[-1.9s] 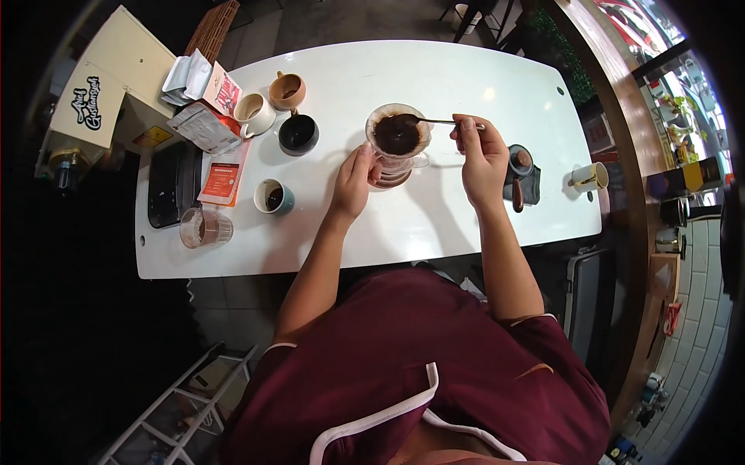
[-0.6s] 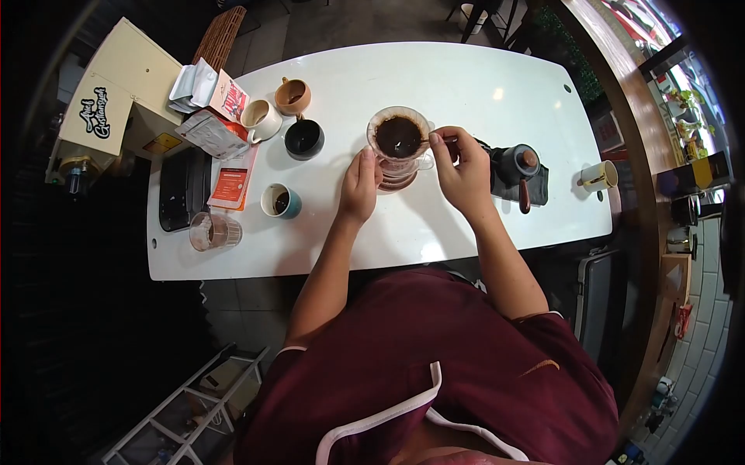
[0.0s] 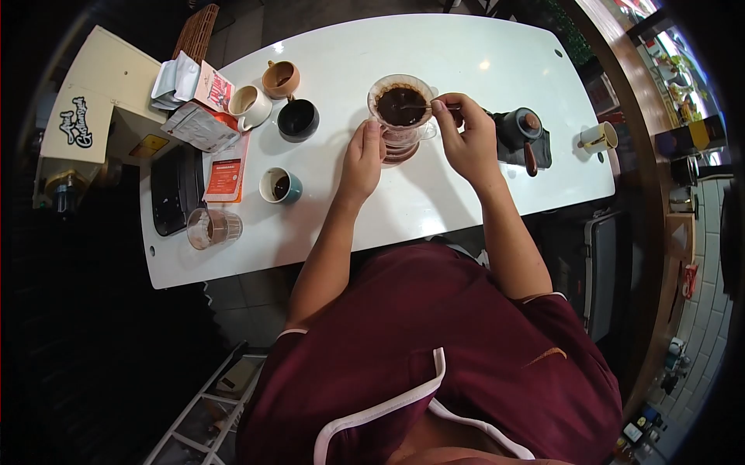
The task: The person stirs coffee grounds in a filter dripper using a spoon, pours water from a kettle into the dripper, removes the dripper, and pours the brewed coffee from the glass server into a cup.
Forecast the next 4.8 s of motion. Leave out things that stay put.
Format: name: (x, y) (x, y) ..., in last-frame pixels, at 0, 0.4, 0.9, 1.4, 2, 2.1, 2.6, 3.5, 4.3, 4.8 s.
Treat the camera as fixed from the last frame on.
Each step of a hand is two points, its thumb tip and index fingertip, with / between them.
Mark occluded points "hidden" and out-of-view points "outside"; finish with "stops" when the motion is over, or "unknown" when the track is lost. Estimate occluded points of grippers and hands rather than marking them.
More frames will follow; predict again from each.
small metal spoon: (424, 107) (435, 113) (430, 101) hidden hidden hidden (436, 92) (373, 98) (274, 169) (278, 170)
clear dripper with filter and coffee grounds: (402, 106) (401, 105) (399, 105) (401, 106) (395, 103) (394, 102) (395, 97) (334, 108) (259, 176) (261, 178)
left hand: (369, 120)/(385, 140) (369, 119)/(386, 140) (367, 119)/(382, 141) (365, 117)/(375, 142) (365, 118)/(379, 136) (365, 119)/(381, 133) (359, 115)/(383, 127) (288, 142)/(322, 143) (239, 208)/(262, 214) (242, 210)/(266, 217)
right hand: (435, 105)/(439, 104) (443, 110)/(448, 108) (443, 102)/(447, 99) (444, 104)/(448, 102) (438, 98)/(441, 96) (437, 101)/(440, 98) (449, 91)/(452, 88) (377, 95)/(383, 89) (273, 171)/(274, 158) (278, 174)/(279, 161)

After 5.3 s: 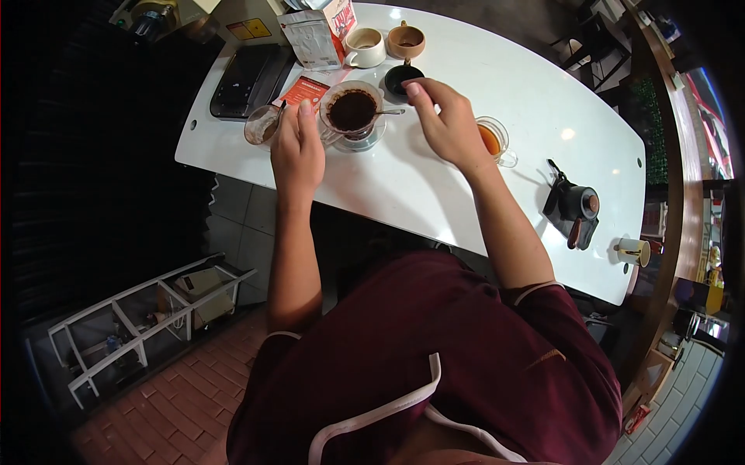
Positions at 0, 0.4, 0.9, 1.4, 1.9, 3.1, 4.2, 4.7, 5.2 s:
glass coffee server: (492, 141) (492, 141) (492, 141) (492, 141) (484, 146) (603, 102) (589, 147) (583, 152) (577, 148)
cream ceramic mug: (365, 48) (365, 48) (369, 47) (365, 34) outside (461, 95) hidden (457, 133) (478, 134)
left hand: (307, 102)/(310, 109) (369, 33)/(361, 48) (364, 42)/(362, 61) (355, 31)/(354, 40) outside (406, 84)/(425, 118) unknown
right hand: (410, 90)/(410, 88) (456, 75)/(462, 78) (542, 138)/(547, 143) (525, 156)/(529, 160) (505, 147)/(508, 163) (642, 116)/(627, 140) (626, 155)/(614, 180) (621, 158)/(606, 181) (616, 134)/(603, 140)

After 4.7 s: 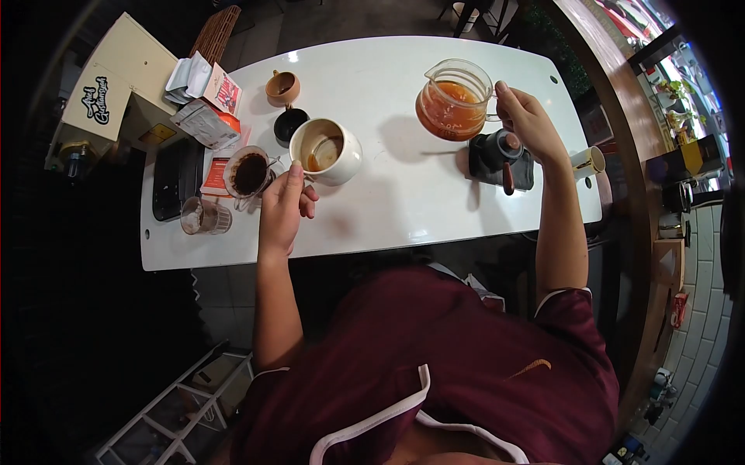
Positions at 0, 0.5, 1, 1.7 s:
glass coffee server: (454, 101) (443, 101) (423, 113) (422, 127)
cream ceramic mug: (326, 152) (350, 143) (351, 139) (372, 142)
left hand: (294, 164)/(314, 182) (325, 153)/(332, 177) (343, 147)/(333, 168) (369, 145)/(357, 166)
right hand: (499, 82)/(499, 114) (473, 64)/(474, 78) (432, 71)/(444, 81) (411, 92)/(434, 99)

